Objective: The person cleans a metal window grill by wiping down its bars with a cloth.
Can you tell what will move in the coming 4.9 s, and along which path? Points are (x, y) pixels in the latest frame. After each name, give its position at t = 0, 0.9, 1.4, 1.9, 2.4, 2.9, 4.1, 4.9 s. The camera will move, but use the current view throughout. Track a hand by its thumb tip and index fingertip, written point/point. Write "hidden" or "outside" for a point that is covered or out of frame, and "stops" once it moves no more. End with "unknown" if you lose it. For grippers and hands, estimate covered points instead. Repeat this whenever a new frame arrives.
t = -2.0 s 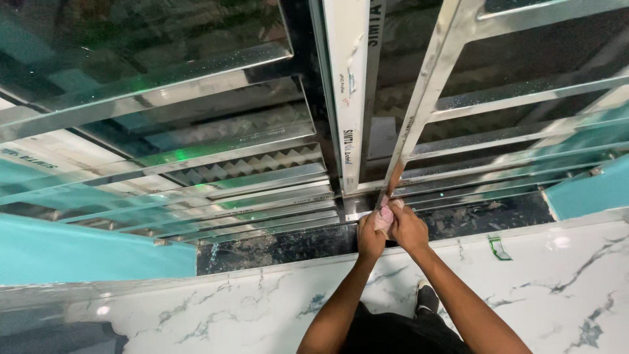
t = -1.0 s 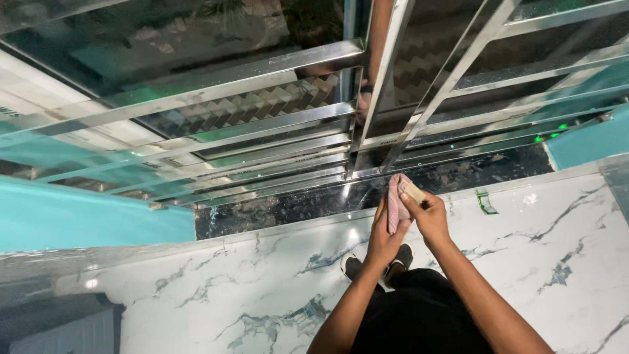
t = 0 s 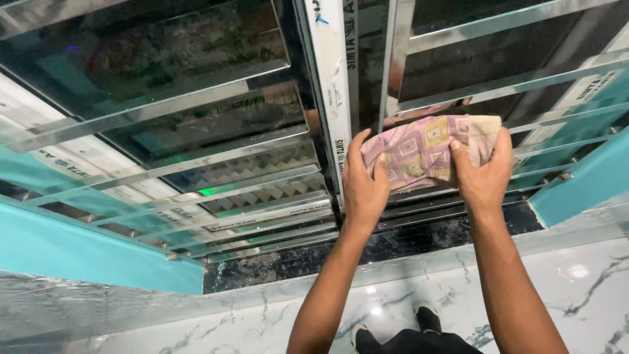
pink and yellow patterned cloth: (429, 150) (497, 142) (553, 134) (595, 128) (624, 116) outside (439, 107) (623, 62)
left hand: (379, 159)/(366, 133) (498, 132)/(482, 121) (572, 124)/(533, 136) outside/(595, 119) outside outside (435, 127)/(426, 106) (607, 99)/(621, 66)
right hand: (454, 142)/(474, 128) (487, 144)/(489, 131) (564, 125)/(562, 123) (613, 111)/(614, 116) outside outside (460, 119)/(456, 96) outside

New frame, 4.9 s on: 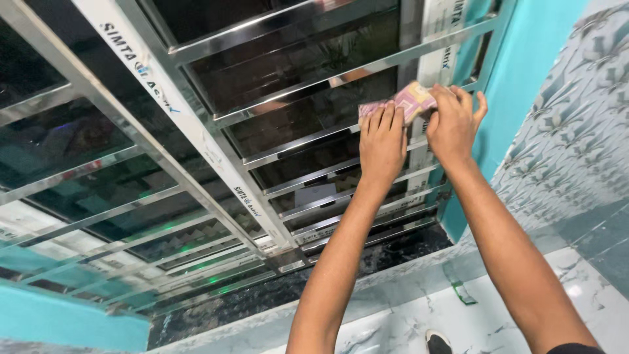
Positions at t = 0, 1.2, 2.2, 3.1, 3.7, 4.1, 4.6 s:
pink and yellow patterned cloth: (407, 102) (469, 22) (451, 155) (443, 207) (422, 227) (422, 228) (364, 243)
left hand: (403, 131)/(400, 107) (495, 54)/(506, 29) (474, 173)/(479, 156) (439, 224)/(442, 216) (414, 231)/(412, 227) (417, 234)/(412, 225) (350, 252)/(344, 246)
right hand: (438, 106)/(433, 88) (472, 58)/(498, 33) (464, 175)/(478, 154) (441, 226)/(442, 207) (426, 230)/(429, 217) (422, 230)/(431, 221) (369, 249)/(374, 237)

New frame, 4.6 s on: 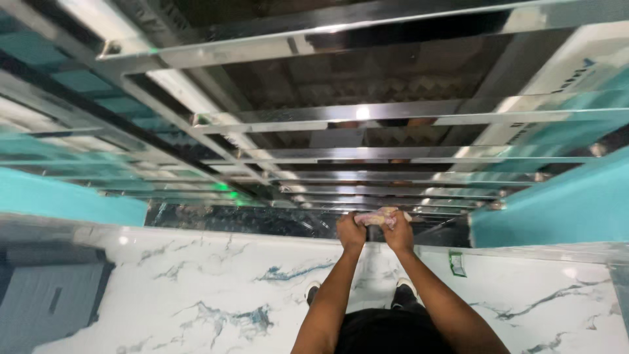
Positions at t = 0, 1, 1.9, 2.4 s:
pink and yellow patterned cloth: (377, 217) (256, 188) (229, 177) (244, 182)
left hand: (360, 222)/(356, 213) (237, 193)/(235, 188) (217, 181)/(215, 173) (231, 181)/(235, 173)
right hand: (380, 225)/(391, 216) (257, 190)/(270, 173) (231, 185)/(243, 158) (246, 194)/(251, 164)

